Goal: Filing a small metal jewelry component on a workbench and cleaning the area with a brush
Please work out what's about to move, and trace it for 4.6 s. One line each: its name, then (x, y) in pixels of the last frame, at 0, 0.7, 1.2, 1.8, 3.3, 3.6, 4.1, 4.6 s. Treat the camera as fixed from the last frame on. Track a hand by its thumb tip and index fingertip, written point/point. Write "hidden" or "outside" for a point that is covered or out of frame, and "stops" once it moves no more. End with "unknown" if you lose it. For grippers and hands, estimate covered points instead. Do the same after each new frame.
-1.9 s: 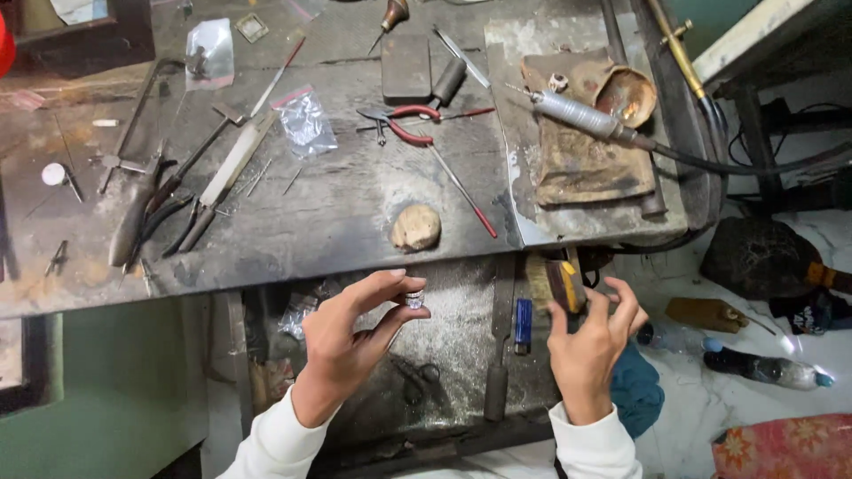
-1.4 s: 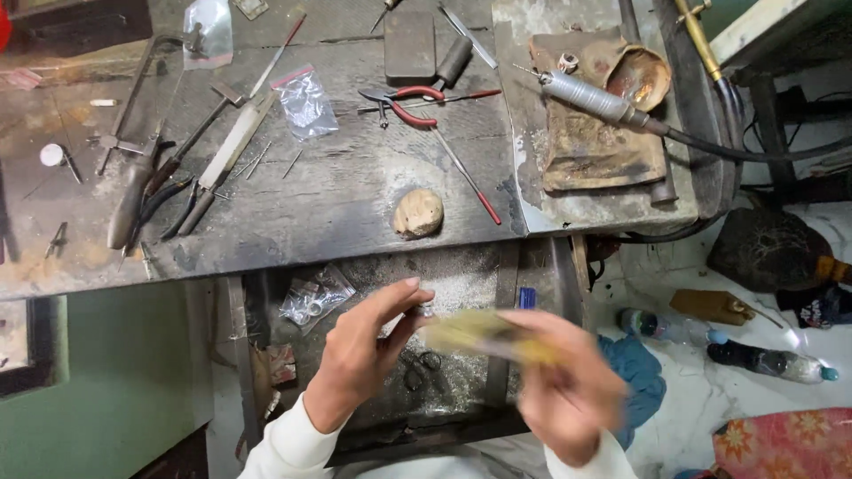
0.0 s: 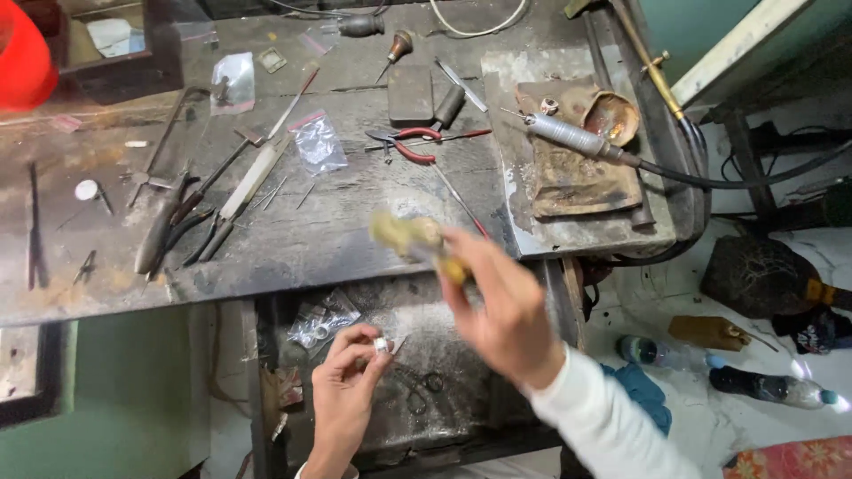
small silver ring: (382, 345) (345, 327) (347, 316) (356, 329) hidden hidden (419, 270) (425, 282)
yellow-handled brush: (429, 247) (381, 247) (481, 243) (419, 281) (458, 331) (461, 335) (446, 372) (446, 347)
left hand: (387, 352)/(384, 367) (354, 338)/(347, 318) (354, 323)/(348, 306) (361, 338)/(357, 318) (389, 339)/(412, 332) (424, 347)/(431, 346) (426, 280)/(414, 280) (427, 288)/(426, 286)
right hand: (438, 269)/(446, 241) (434, 253)/(408, 243) (504, 256)/(476, 235) (449, 291)/(408, 274) (461, 346)/(472, 337) (464, 350)/(467, 334) (454, 382)/(445, 354) (438, 284)/(445, 273)

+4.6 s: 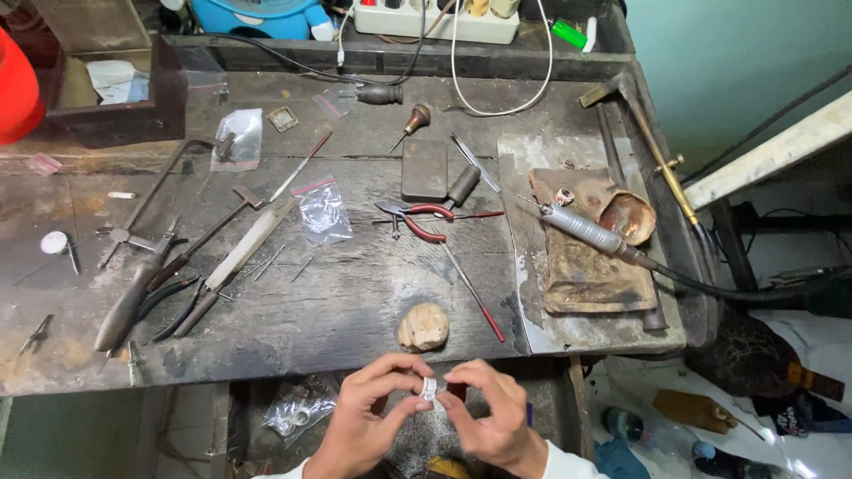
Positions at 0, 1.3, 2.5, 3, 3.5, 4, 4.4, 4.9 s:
small silver ring: (429, 389) (436, 396) (437, 397) (437, 396) (439, 399) (439, 398) (444, 399) (457, 395)
left hand: (430, 397)/(429, 394) (436, 406)/(438, 408) (443, 410)/(440, 398) (442, 407)/(441, 397) (445, 411)/(442, 394) (441, 408)/(443, 396) (445, 412)/(444, 396) (427, 406)/(387, 433)
right hand: (443, 393)/(451, 378) (436, 410)/(440, 384) (439, 407)/(442, 383) (442, 404)/(443, 385) (444, 403)/(441, 386) (445, 405)/(443, 391) (450, 405)/(451, 385) (460, 407)/(458, 382)

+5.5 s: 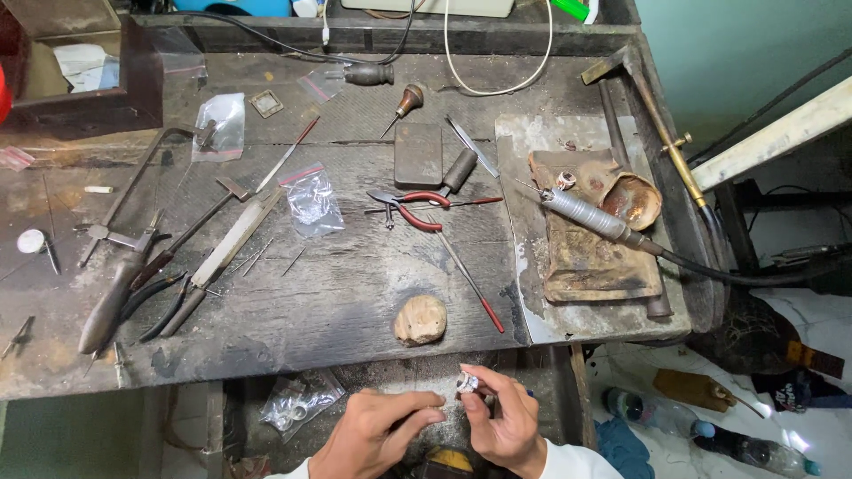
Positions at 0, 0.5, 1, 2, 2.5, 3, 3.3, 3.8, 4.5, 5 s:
left hand: (438, 417)/(437, 405) (435, 416)/(457, 405) (449, 440)/(462, 401) (429, 417)/(457, 401) (417, 413)/(455, 396) (438, 416)/(453, 397) (428, 413)/(450, 393) (435, 414)/(450, 392) (426, 409)/(449, 385) (441, 418)/(447, 381)

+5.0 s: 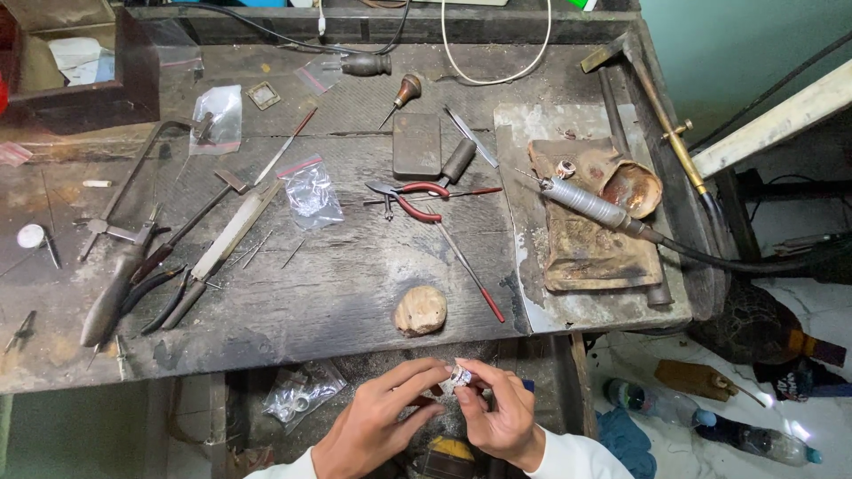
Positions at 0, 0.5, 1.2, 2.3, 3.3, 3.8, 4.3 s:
small silver ring: (459, 377) (461, 377) (453, 381) (443, 389) stops
left hand: (442, 408)/(448, 371) (444, 405)/(446, 370) (435, 394)/(429, 360) (446, 414)/(449, 396) (446, 409)/(445, 396) stops
right hand: (464, 388)/(465, 363) (463, 389)/(464, 363) (456, 395)/(457, 368) (445, 399)/(448, 376) stops

